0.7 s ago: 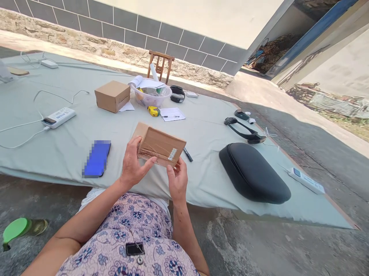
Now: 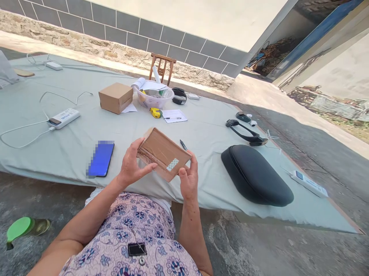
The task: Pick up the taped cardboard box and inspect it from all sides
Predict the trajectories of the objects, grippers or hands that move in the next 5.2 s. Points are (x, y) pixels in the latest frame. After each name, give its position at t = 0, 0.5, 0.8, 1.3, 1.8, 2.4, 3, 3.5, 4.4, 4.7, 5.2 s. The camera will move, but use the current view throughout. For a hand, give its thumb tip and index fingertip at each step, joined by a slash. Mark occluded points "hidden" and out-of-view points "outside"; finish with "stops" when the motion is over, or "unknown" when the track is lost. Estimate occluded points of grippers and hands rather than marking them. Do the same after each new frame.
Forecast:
taped brown cardboard box: (164, 154) (158, 157) (154, 154) (149, 149) (153, 143) (164, 155) (158, 151) (156, 148) (161, 144) (161, 147) (161, 147)
left hand: (156, 164)/(145, 138) (155, 161)/(145, 150) (158, 164)/(138, 142) (155, 159)/(148, 142) (151, 162)/(158, 161) (146, 166)/(157, 166) (148, 155)/(149, 150) (145, 152)/(145, 149) (146, 145)/(139, 132) (151, 147)/(145, 132) (152, 155)/(141, 136)
right hand: (181, 166)/(186, 151) (179, 168)/(178, 164) (162, 171)/(166, 167) (164, 169)/(166, 166) (152, 176)/(150, 177) (172, 160)/(191, 151) (173, 164)/(174, 162) (171, 167)/(171, 168) (164, 153)/(166, 148) (165, 158)/(165, 155) (158, 158)/(165, 160)

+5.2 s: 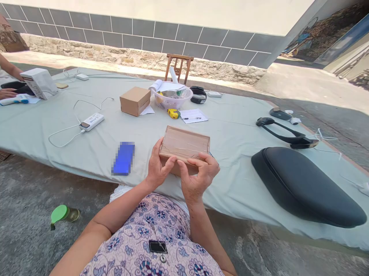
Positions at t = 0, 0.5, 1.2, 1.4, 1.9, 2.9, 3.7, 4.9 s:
taped brown cardboard box: (184, 149) (183, 149) (174, 147) (182, 152) (176, 154) (174, 153) (177, 149) (177, 161)
left hand: (174, 156)/(162, 137) (169, 152)/(161, 135) (146, 141)/(147, 136) (151, 147)/(154, 144) (151, 145)/(153, 141) (154, 148)/(154, 143) (156, 156)/(153, 150) (148, 159)/(150, 147)
right hand: (180, 160)/(187, 162) (195, 164)/(201, 158) (199, 164)/(200, 157) (204, 163)/(207, 156) (194, 161)/(196, 153) (194, 163)/(194, 156) (189, 165)/(193, 161) (195, 175)/(204, 161)

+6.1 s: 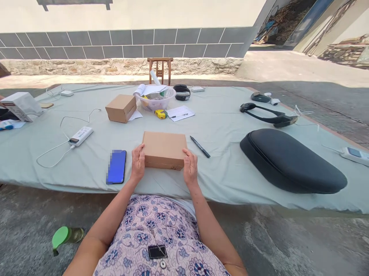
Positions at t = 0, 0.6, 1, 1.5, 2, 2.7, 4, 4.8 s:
taped brown cardboard box: (164, 150) (164, 150) (166, 149) (171, 148) (161, 148) (159, 154) (161, 157) (171, 165)
left hand: (142, 152)/(144, 144) (141, 153)/(143, 145) (139, 158)/(141, 149) (153, 170)/(153, 158) (149, 164)/(148, 158) (157, 166)/(137, 149) (153, 171)/(138, 153) (157, 177)/(147, 155)
right hand: (187, 157)/(182, 150) (182, 163)/(183, 155) (187, 166)/(189, 153) (189, 152)/(187, 142) (178, 158)/(172, 146) (166, 166)/(172, 157) (185, 167)/(195, 143) (195, 163)/(193, 148)

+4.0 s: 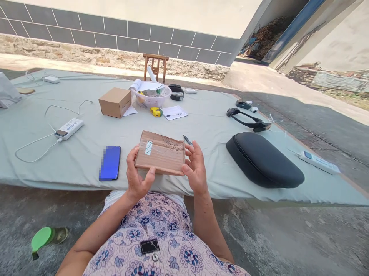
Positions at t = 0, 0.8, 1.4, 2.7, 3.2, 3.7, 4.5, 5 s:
taped brown cardboard box: (161, 153) (170, 162) (169, 159) (158, 143) (156, 141) (149, 138) (157, 138) (166, 141)
left hand: (153, 168)/(138, 148) (156, 173)/(147, 151) (154, 167)/(147, 145) (142, 147)/(147, 142) unknown
right hand: (184, 164)/(192, 142) (193, 160)/(190, 146) (191, 154)/(187, 142) (172, 156)/(168, 151) (169, 158)/(169, 149) (165, 160)/(165, 150) (172, 161)/(169, 156) (172, 164)/(170, 151)

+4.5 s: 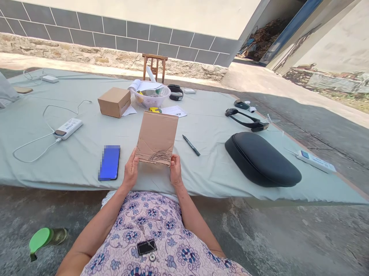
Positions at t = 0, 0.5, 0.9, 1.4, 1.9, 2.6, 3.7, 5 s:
taped brown cardboard box: (157, 138) (166, 141) (166, 140) (162, 151) (167, 151) (163, 148) (162, 149) (156, 152)
left hand: (137, 157)/(138, 147) (143, 159)/(143, 146) (147, 158)/(132, 141) (138, 154)/(129, 142) (138, 153)/(129, 143) (146, 157)/(140, 146) (152, 164)/(138, 147) (144, 155)/(130, 145)
right hand: (172, 161)/(169, 156) (171, 163)/(169, 150) (168, 165)/(167, 150) (184, 159)/(185, 147) (195, 157)/(188, 152) (187, 158)/(182, 156) (182, 159)/(183, 157) (174, 164)/(172, 165)

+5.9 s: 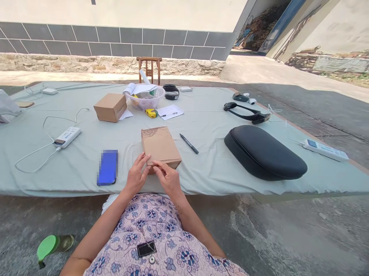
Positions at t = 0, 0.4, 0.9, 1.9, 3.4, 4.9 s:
taped brown cardboard box: (160, 148) (159, 149) (159, 145) (154, 150) (153, 151) (161, 151)
left hand: (149, 166)/(150, 155) (147, 166)/(149, 156) (141, 166)/(142, 158) (153, 173)/(128, 152) (149, 169)/(142, 144) (155, 171)/(133, 143)
right hand: (156, 167)/(152, 162) (178, 158)/(179, 159) (173, 162)/(173, 155) (155, 170)/(155, 164) (187, 157)/(188, 153) (174, 161)/(182, 140)

